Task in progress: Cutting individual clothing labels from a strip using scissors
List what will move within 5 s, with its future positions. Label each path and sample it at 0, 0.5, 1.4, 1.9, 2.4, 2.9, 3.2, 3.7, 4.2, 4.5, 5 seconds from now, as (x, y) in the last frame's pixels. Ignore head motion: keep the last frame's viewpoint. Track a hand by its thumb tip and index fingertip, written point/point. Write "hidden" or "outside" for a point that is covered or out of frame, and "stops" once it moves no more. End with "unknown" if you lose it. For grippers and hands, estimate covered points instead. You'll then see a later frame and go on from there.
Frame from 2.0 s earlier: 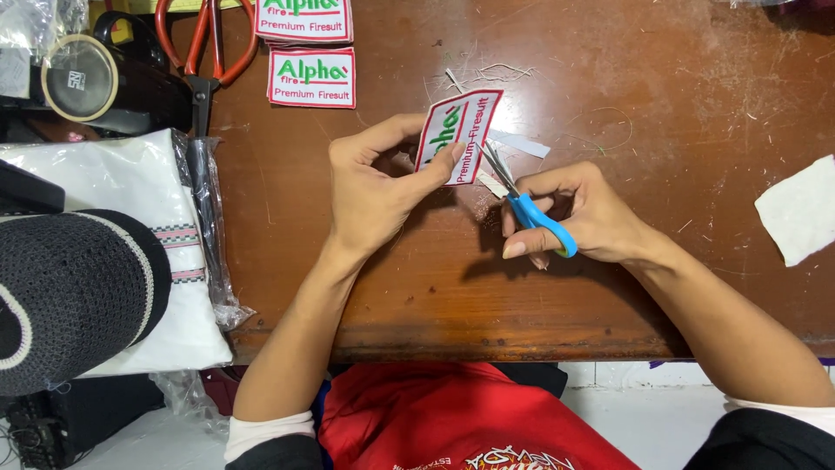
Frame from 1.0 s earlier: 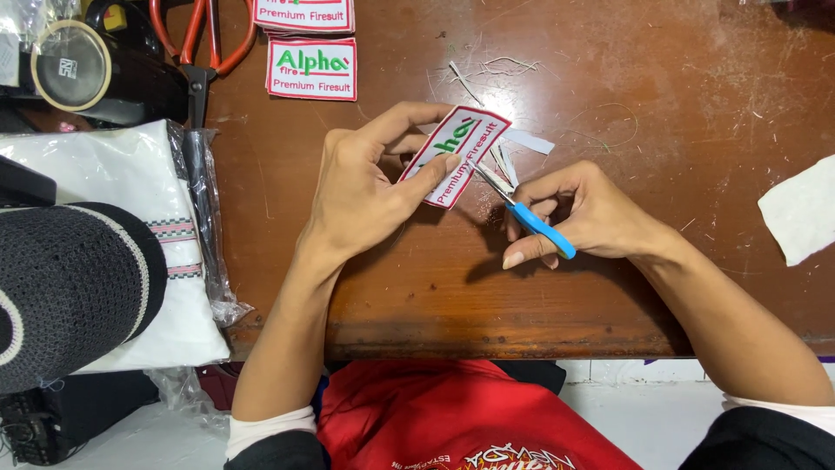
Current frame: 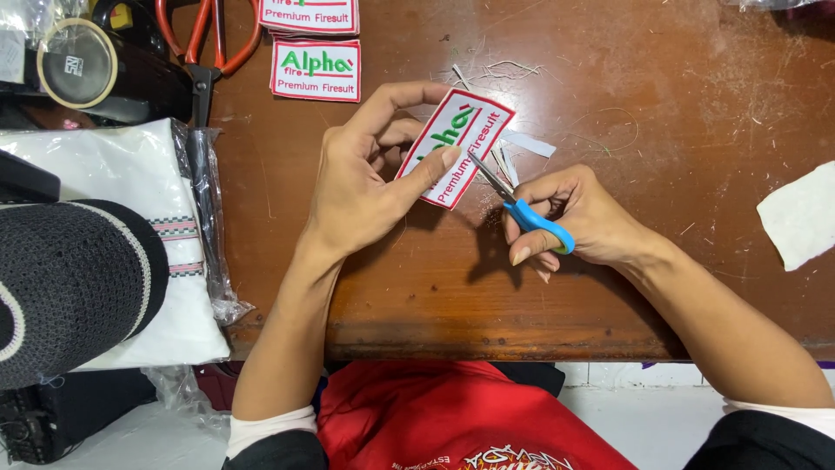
blue-handled scissors: (517, 208) (548, 174) (567, 153) (557, 157) (552, 160) (558, 151) (558, 148) (557, 152) (558, 148) (587, 129) (531, 200)
embroidered Alpha clothing label: (454, 148) (456, 147) (514, 161) (509, 169) (504, 180) (512, 182) (514, 189) (523, 202) (522, 199) (511, 182) (482, 148)
left hand: (458, 151)/(445, 98) (459, 150)/(444, 95) (524, 178)/(521, 170) (520, 177)/(506, 175) (506, 182)/(504, 174) (512, 187)/(512, 176) (513, 190)/(525, 182) (522, 198)/(528, 195) (523, 192)/(526, 189) (507, 173)/(506, 165) (472, 137)/(468, 127)
right hand: (512, 261)/(517, 245) (528, 226)/(522, 185) (529, 169)/(536, 181) (520, 181)/(538, 190) (516, 186)/(528, 187) (527, 177)/(533, 181) (530, 180)/(533, 188) (531, 180)/(543, 197) (530, 179)/(545, 196) (546, 158)/(549, 160) (517, 246)/(525, 242)

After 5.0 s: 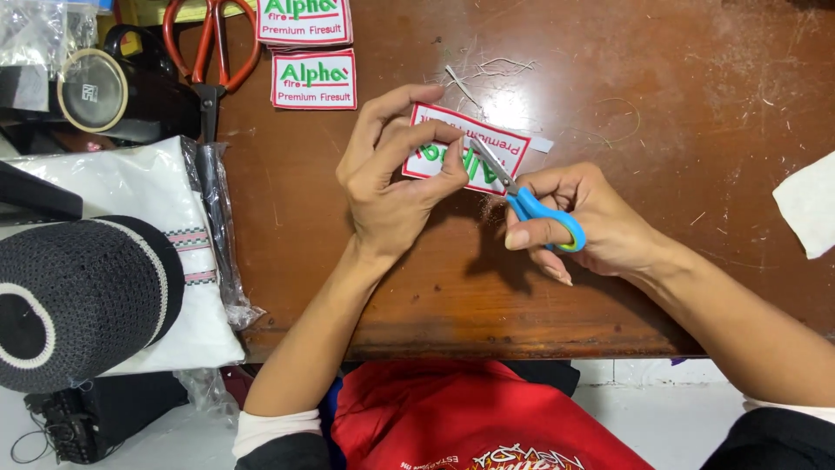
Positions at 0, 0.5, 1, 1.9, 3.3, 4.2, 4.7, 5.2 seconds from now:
blue-handled scissors: (521, 197) (517, 196) (517, 197) (619, 93) (561, 145) (561, 147) (536, 209) (522, 194)
embroidered Alpha clothing label: (467, 149) (473, 151) (469, 151) (524, 104) (504, 196) (513, 192) (485, 151) (491, 156)
left hand: (458, 138)/(451, 129) (466, 139)/(463, 131) (466, 141)/(459, 131) (469, 142)/(470, 141) (508, 174)/(511, 158) (500, 174)/(501, 169) (461, 140)/(455, 133) (467, 143)/(462, 132)
right hand: (508, 244)/(517, 239) (500, 240)/(519, 239) (499, 241)/(522, 243) (567, 109)/(584, 122) (524, 168)/(528, 173) (526, 177)/(529, 169) (517, 268)/(536, 240) (503, 244)/(515, 229)

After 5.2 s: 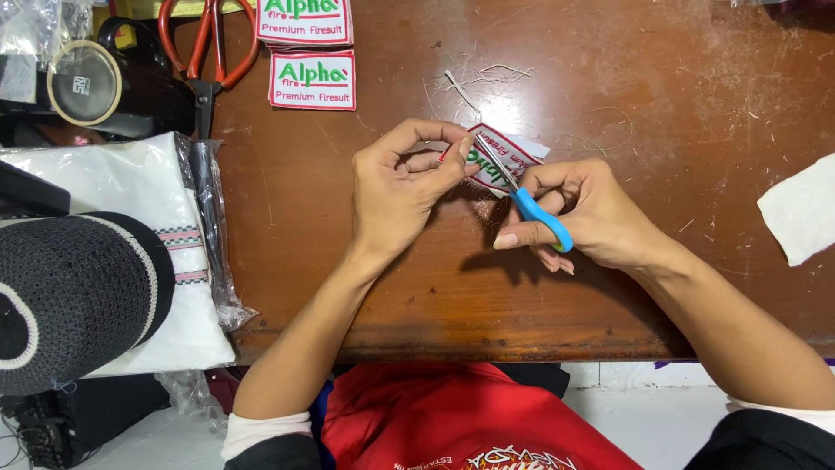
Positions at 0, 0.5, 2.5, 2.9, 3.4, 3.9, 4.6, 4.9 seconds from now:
blue-handled scissors: (522, 197) (518, 200) (583, 139) (594, 132) (591, 134) (518, 189) stops
embroidered Alpha clothing label: (493, 159) (495, 155) (516, 145) (524, 134) (491, 119) (475, 157) (489, 149) (487, 150)
right hand: (503, 246)/(515, 231) (500, 250)/(512, 233) (537, 157)/(558, 166) (542, 152)/(565, 162) (535, 168)/(557, 162) (496, 236)/(509, 227) (495, 232)/(503, 222) (491, 234)/(496, 219)

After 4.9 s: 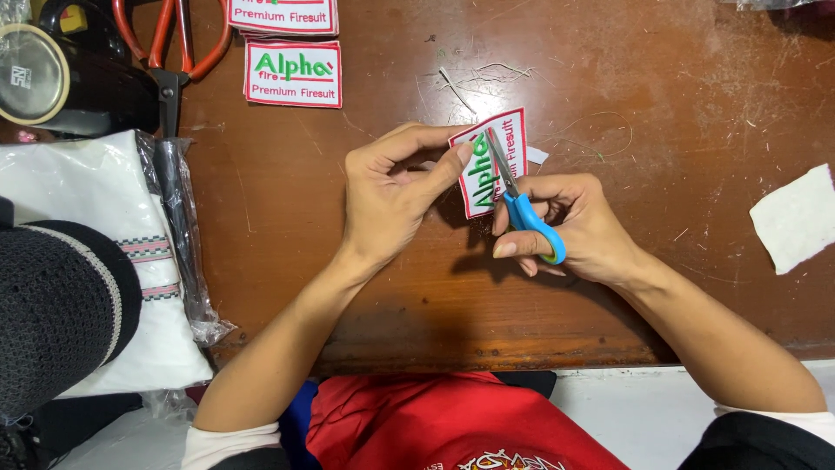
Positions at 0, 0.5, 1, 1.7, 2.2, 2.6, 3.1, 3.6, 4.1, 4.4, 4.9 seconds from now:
blue-handled scissors: (518, 202) (518, 200) (518, 224) (519, 207) (520, 204) (517, 201) (513, 204) (532, 192) (573, 161) (576, 170) (566, 189)
embroidered Alpha clothing label: (491, 162) (502, 153) (503, 154) (499, 150) (497, 146) (501, 155) (496, 158) (497, 171) (510, 203) (517, 192) (514, 194)
left hand: (466, 148)/(466, 129) (478, 150)/(476, 129) (470, 147)/(468, 126) (475, 150)/(468, 126) (470, 150)/(470, 131) (468, 152)/(469, 132) (471, 156)/(468, 135) (474, 157)/(471, 139) (495, 182)/(504, 166) (506, 188)/(498, 175) (504, 188)/(505, 183)
right hand: (493, 250)/(497, 233) (494, 248)/(495, 227) (492, 277)/(498, 248) (496, 260)/(506, 244) (502, 258)/(515, 246) (495, 253)/(503, 235) (482, 248)/(497, 223) (485, 223)/(512, 201) (528, 187)/(540, 180) (529, 183)/(550, 194) (521, 191)/(548, 200)

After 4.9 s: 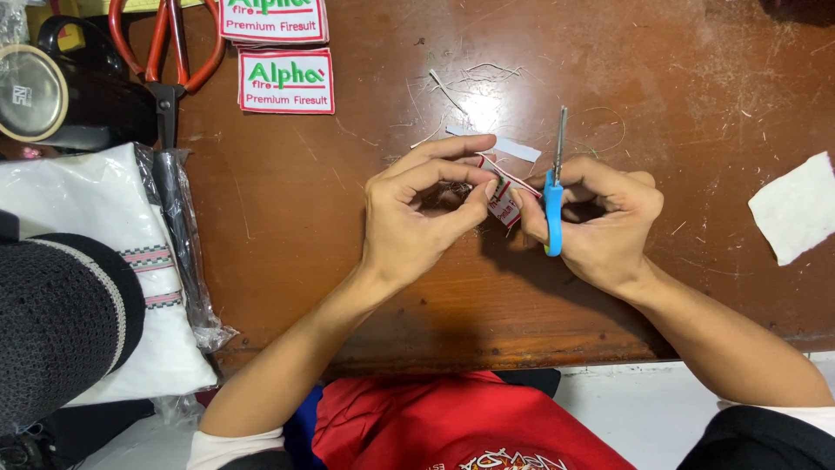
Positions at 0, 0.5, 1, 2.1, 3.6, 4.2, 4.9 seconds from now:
blue-handled scissors: (555, 185) (567, 170) (514, 207) (525, 203) (625, 102) (622, 107) (560, 158)
embroidered Alpha clothing label: (502, 192) (487, 190) (465, 184) (462, 186) (546, 127) (543, 133) (474, 152)
left hand: (492, 186)/(492, 181) (478, 176)/(477, 168) (457, 163)/(453, 148) (458, 164)/(450, 153) (429, 414)/(343, 427) (503, 285)/(524, 316) (452, 143)/(457, 127)
right hand: (510, 188)/(538, 197) (513, 200)/(542, 194) (496, 260)/(508, 246) (500, 253)/(513, 234) (570, 123)/(585, 136) (566, 133)/(603, 163) (519, 199)/(530, 181)

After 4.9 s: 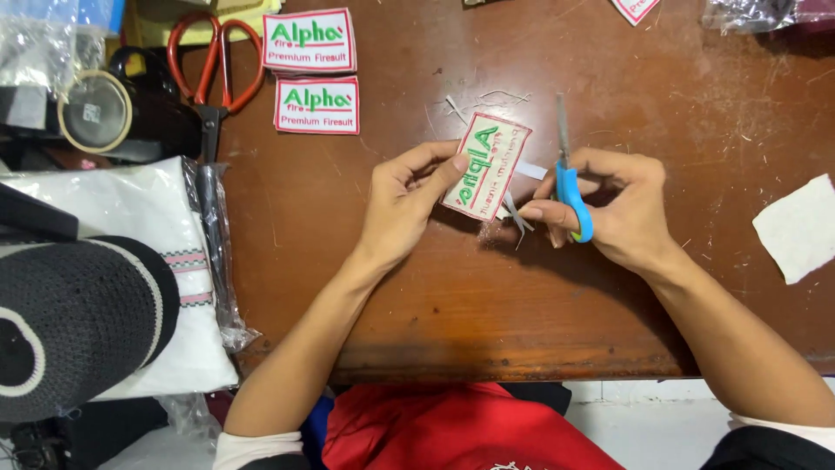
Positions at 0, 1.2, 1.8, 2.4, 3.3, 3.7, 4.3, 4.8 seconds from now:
blue-handled scissors: (565, 172) (533, 204) (563, 173) (553, 169) (546, 213) (526, 207) (573, 163) (592, 135)
embroidered Alpha clothing label: (485, 167) (494, 176) (494, 184) (511, 212) (496, 163) (506, 171) (502, 169) (532, 143)
left hand: (466, 158)/(471, 145) (481, 163)/(479, 133) (482, 168)/(479, 132) (497, 176)/(499, 166) (465, 151)/(468, 148) (477, 158)/(481, 154) (471, 153)/(475, 151) (480, 179)/(471, 186)
right hand: (527, 209)/(537, 193) (515, 248)/(528, 247) (524, 205)/(532, 195) (525, 198)/(529, 198) (516, 249)/(530, 235) (504, 251)/(514, 243) (525, 195)/(544, 158) (550, 154)/(562, 154)

